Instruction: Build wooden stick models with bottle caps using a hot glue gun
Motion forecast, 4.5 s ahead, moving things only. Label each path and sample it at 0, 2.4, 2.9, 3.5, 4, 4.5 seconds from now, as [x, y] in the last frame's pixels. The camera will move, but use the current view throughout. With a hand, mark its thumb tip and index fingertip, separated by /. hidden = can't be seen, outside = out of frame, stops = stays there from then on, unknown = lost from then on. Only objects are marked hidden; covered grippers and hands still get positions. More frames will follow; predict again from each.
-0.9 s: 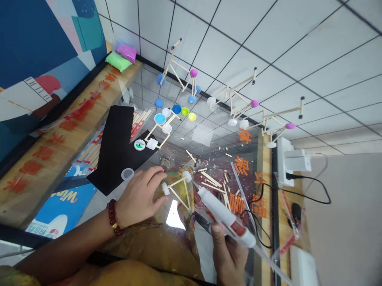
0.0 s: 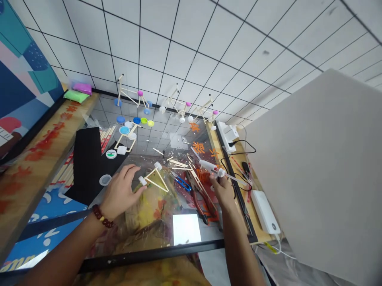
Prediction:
wooden stick fork with handlebar and white cap wheel: [126, 138] [126, 138] [126, 138] [130, 144] [138, 148] [146, 177]

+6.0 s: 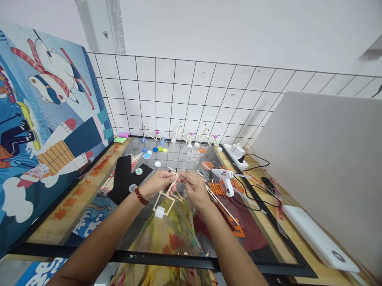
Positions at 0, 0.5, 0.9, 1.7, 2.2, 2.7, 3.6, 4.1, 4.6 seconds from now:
wooden stick fork with handlebar and white cap wheel: [168, 195] [165, 186] [170, 190] [153, 191] [171, 189] [162, 169] [151, 160] [135, 155] [141, 159]
left hand: [181, 177]/[180, 184] [169, 168]/[170, 170] [176, 178]/[174, 176] [167, 177]/[159, 184] [172, 175]/[180, 189] [151, 162]/[169, 171] [135, 158]/[157, 160] [119, 154]/[142, 154] [127, 157]/[148, 159]
right hand: [182, 178]/[173, 175] [177, 176]/[175, 171] [176, 176]/[176, 175] [174, 177]/[170, 171] [185, 171]/[184, 172] [180, 173]/[178, 172] [195, 179]/[195, 180] unknown

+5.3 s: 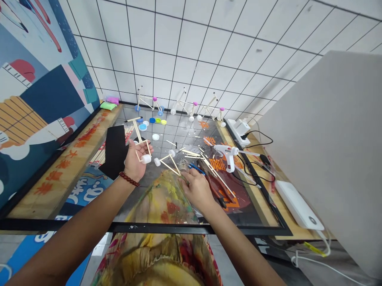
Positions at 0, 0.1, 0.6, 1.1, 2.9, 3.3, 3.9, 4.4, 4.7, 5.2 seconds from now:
wooden stick fork with handlebar and white cap wheel: [140, 141] [141, 142] [132, 137] [169, 162] [136, 138] [127, 134] [119, 114] [169, 121] [171, 119] [156, 115]
long wooden stick: [221, 180] [221, 180] [221, 180] [221, 180] [221, 180] [221, 180] [221, 180] [221, 180] [221, 180] [210, 167]
left hand: [125, 137]/[148, 143] [126, 137]/[149, 143] [116, 133]/[142, 138] [159, 151]/[180, 167] [140, 134]/[145, 135] [125, 132]/[133, 131] [114, 108]/[127, 111] [173, 113]/[171, 116] [174, 113]/[172, 114] [160, 106]/[162, 106]
right hand: [182, 179]/[179, 177] [182, 179]/[179, 178] [186, 176]/[180, 172] [184, 159]/[176, 158] [231, 216]/[230, 216] unknown

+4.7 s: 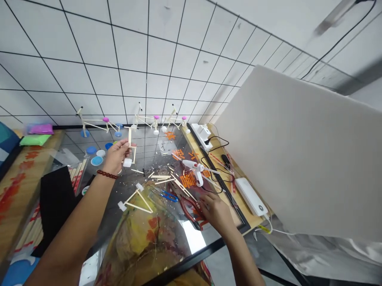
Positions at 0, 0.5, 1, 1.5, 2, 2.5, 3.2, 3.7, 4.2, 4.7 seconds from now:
wooden stick fork with handlebar and white cap wheel: [130, 147] [106, 157] [132, 167] [92, 174] [95, 206] [102, 184] stops
long wooden stick: [188, 192] [182, 184] [178, 173] [186, 184] [192, 186] [195, 199] [220, 211] [208, 211] [222, 202] [228, 199]
left hand: [132, 143]/[130, 141] [106, 150]/[111, 146] [132, 156]/[135, 156] [93, 161]/[100, 162] [109, 188]/[105, 197] [104, 177]/[109, 177] [209, 247]/[203, 251] outside outside outside
right hand: [200, 199]/[198, 199] [191, 192]/[189, 195] [181, 187]/[180, 184] [196, 192]/[194, 189] [203, 199]/[203, 201] [195, 226]/[193, 227] [207, 241]/[205, 238] [202, 232]/[202, 228] [215, 228]/[217, 221] [218, 223]/[220, 218]

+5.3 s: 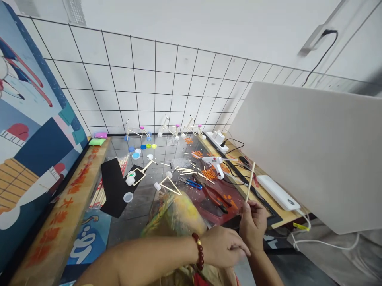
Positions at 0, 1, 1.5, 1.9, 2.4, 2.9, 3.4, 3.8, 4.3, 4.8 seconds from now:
long wooden stick: [250, 185] [220, 203] [221, 219] [195, 205] [184, 203] [182, 202] [186, 204] [188, 204] [190, 205] [193, 217]
red-handled pliers: [213, 195] [213, 195] [213, 195] [213, 195] [213, 196] [223, 202] [218, 212] [217, 215] [221, 221] [222, 226]
left hand: [244, 259]/[250, 260] [229, 203]/[231, 202] [233, 207]/[229, 214] [204, 192]/[201, 194] [191, 188]/[190, 190] [191, 188]/[189, 189] [195, 194]/[194, 196] [197, 195]/[194, 199] [197, 196]/[195, 201] [204, 204]/[194, 212]
right hand: [245, 203]/[246, 202] [228, 218]/[222, 216] unknown

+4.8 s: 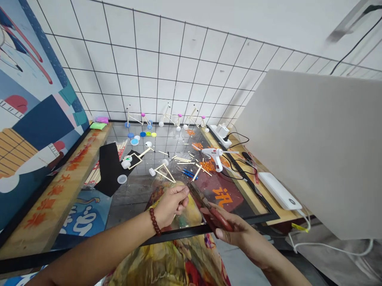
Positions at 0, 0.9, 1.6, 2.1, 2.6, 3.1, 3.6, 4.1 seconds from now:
left hand: [193, 189]/[184, 198] [192, 188]/[190, 196] [192, 189]/[189, 196] [193, 190]/[189, 196] [194, 189]/[193, 197] stops
right hand: [214, 231]/[203, 210] [210, 226]/[201, 211] [212, 222]/[213, 224] [211, 218]/[206, 204] [215, 216]/[203, 196] [213, 219]/[202, 197] [212, 221]/[201, 200] [212, 219]/[204, 199]

